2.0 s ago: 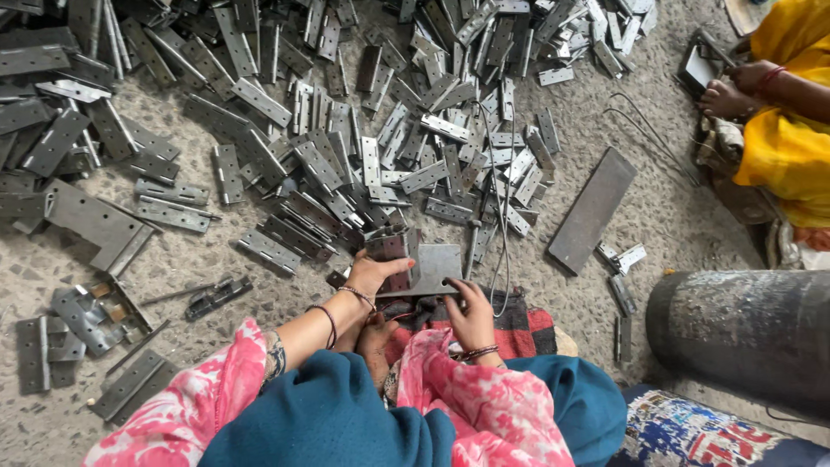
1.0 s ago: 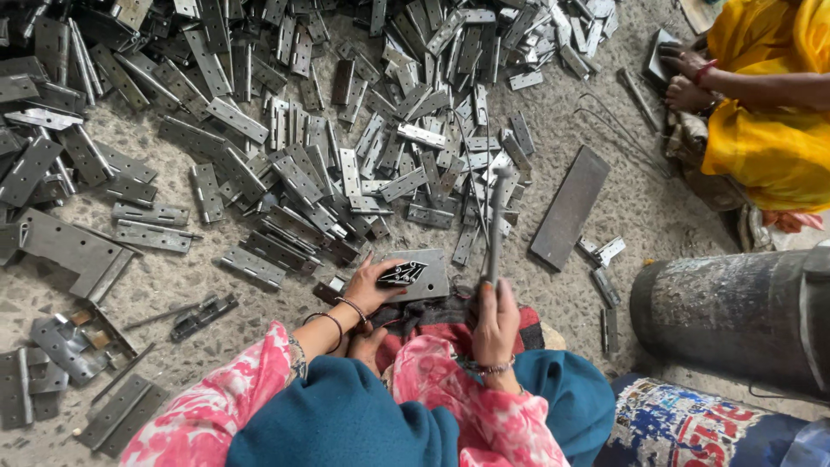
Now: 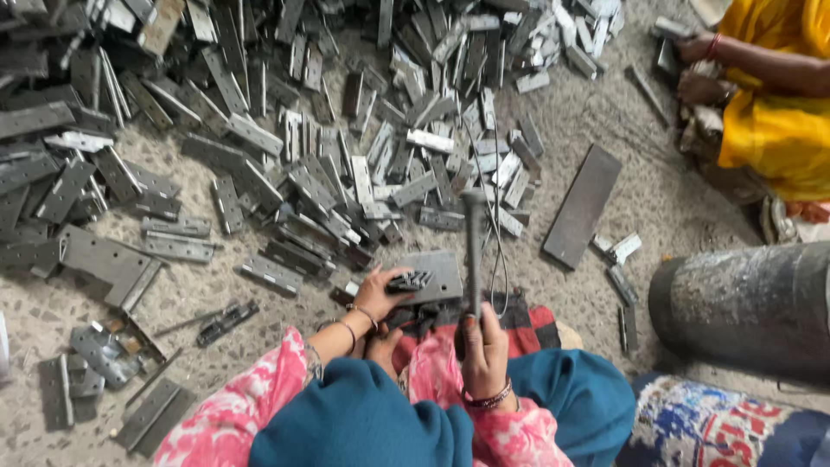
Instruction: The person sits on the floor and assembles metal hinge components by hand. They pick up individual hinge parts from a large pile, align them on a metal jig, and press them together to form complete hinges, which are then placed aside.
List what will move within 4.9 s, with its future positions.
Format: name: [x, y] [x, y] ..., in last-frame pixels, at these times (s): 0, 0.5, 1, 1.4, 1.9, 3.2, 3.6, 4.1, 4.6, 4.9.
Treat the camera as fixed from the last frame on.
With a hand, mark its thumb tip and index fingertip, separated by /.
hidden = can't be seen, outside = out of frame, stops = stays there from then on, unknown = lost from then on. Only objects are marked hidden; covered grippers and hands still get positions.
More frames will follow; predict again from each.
bunch of steel hinges: [409, 282] [404, 280] [405, 290] [415, 297] outside hidden hidden hidden hidden hidden
steel striking rod: [475, 259] [479, 268] [458, 277] stops
steel hinge: hidden hidden hidden hidden hidden [300, 197] [407, 280] [438, 279] [401, 299] [405, 302]
left hand: [413, 297]/[411, 272] [408, 295]/[405, 271] [414, 293]/[411, 281] [421, 286]/[423, 283] [456, 286]/[458, 285] [295, 213]/[303, 208] [389, 289]/[387, 289] [414, 312]/[431, 302] [389, 297]/[374, 274] [389, 302]/[382, 275]
right hand: [471, 323]/[463, 330] [484, 298]/[491, 304] [447, 302]/[449, 282] [418, 321]/[419, 302] outside [425, 308]/[420, 291] [420, 304]/[407, 298] [430, 298]/[414, 293] [406, 320]/[397, 315] [415, 327]/[400, 312]

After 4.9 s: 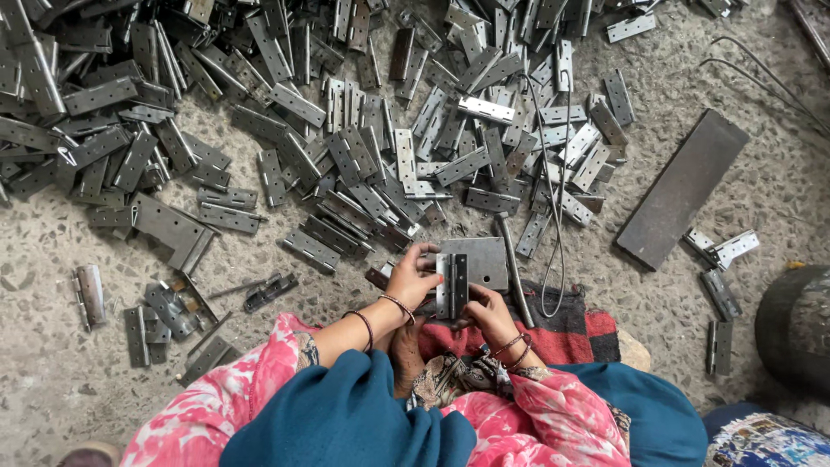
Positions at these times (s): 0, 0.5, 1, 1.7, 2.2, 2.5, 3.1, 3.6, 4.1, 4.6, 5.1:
steel hinge: [451, 285] [491, 260] [495, 256] [495, 256] [495, 256] [495, 256] [495, 256] [495, 256] hidden hidden hidden
steel hinge: hidden [339, 230] [352, 227] [457, 277] [480, 266] [466, 260] stops
steel hinge: hidden hidden hidden hidden [371, 238] [429, 256] [442, 269] [450, 274] [504, 246] [486, 260] [486, 260]
steel hinge: hidden hidden hidden hidden hidden hidden hidden hidden [363, 234] [444, 257] [444, 275]
left hand: [441, 278]/[437, 250] [350, 230]/[363, 213] [356, 235]/[363, 231] [434, 270]/[434, 261] [382, 250]/[385, 246] [432, 254]/[423, 238] [452, 266]/[435, 246] [443, 282]/[443, 257] [366, 258]/[374, 251] [440, 251]/[436, 237] [442, 249]/[429, 231]
right hand: [466, 305]/[453, 288] [505, 278]/[506, 256] [488, 284]/[487, 265] [468, 289]/[463, 276] [502, 275]/[508, 250] [477, 284]/[485, 258] [449, 298]/[457, 281] [461, 303]/[449, 293] [506, 288]/[512, 253] [452, 294]/[466, 257] [441, 301]/[443, 293]

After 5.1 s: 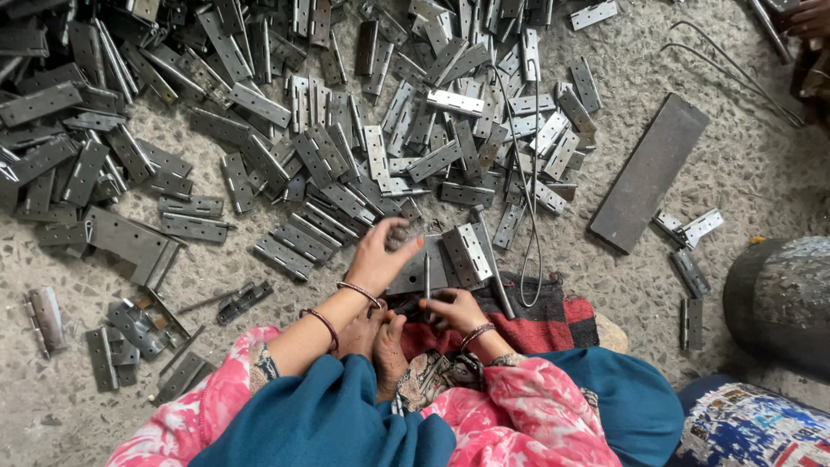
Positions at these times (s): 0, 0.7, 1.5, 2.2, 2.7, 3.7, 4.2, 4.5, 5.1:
steel hinge: [425, 274] [433, 291] [425, 292] [423, 286] [425, 299] [479, 245] [498, 241] stops
steel hinge: hidden hidden hidden hidden hidden [343, 223] [349, 229] [434, 284] [418, 277]
left hand: [422, 248]/[408, 230] [421, 267]/[434, 239] [423, 272]/[427, 262] [420, 270]/[425, 264] [422, 280]/[422, 275] [361, 249]/[366, 224] [356, 239]/[362, 231] [427, 276]/[437, 269] [417, 282]/[402, 245]
right hand: [423, 300]/[426, 291] [436, 310]/[429, 295] [430, 304]/[424, 288] [435, 302]/[433, 279] [430, 300]/[430, 281] [485, 274]/[492, 250] [458, 284]/[464, 256] [434, 308]/[428, 286] [427, 305]/[423, 307]

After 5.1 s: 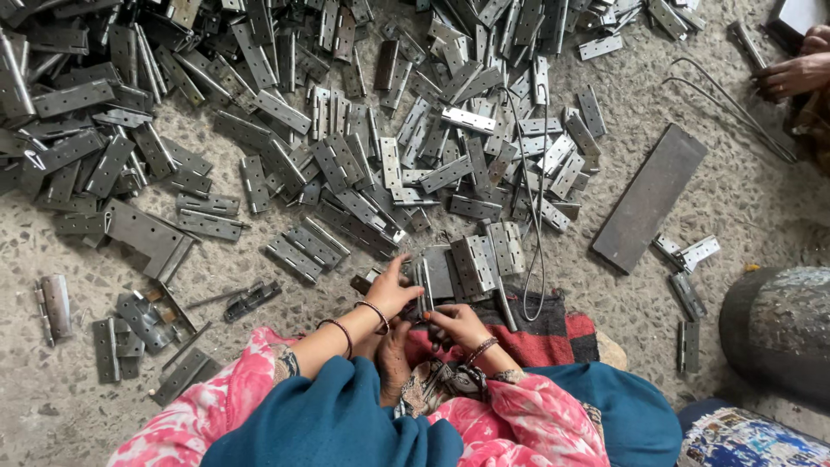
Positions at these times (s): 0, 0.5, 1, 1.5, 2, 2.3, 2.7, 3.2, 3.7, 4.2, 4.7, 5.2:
steel hinge: [423, 285] [485, 255] [484, 256] [484, 256] [484, 256] [484, 256] [484, 256] [484, 256] [484, 256] [484, 256] [484, 256] hidden
steel hinge: [313, 248] [313, 248] [319, 250] [448, 280] [442, 272] [440, 272] [436, 278] [508, 250] [506, 237] stops
steel hinge: [327, 237] [327, 237] [327, 237] [327, 237] [327, 237] [327, 237] [327, 237] [334, 253] [410, 258] [436, 278] [427, 287] [496, 245]
left hand: [422, 290]/[408, 255] [365, 259]/[373, 246] [335, 256]/[337, 255] [432, 307]/[438, 291] [436, 287]/[437, 258] [434, 283]/[437, 252] [426, 288]/[413, 257] [351, 263]/[359, 247] [411, 271]/[401, 254] [427, 275]/[413, 262] [410, 284]/[416, 258] [295, 260]/[306, 249]
right hand: [431, 314]/[427, 316] [486, 286]/[481, 276] [472, 297]/[475, 272] [462, 291]/[439, 291] [451, 300]/[452, 272] [436, 311]/[446, 278] [432, 309]/[435, 314] [501, 281]/[502, 266] [438, 304]/[448, 269] [433, 305]/[432, 303] [447, 307]/[436, 300] [485, 290]/[493, 264]

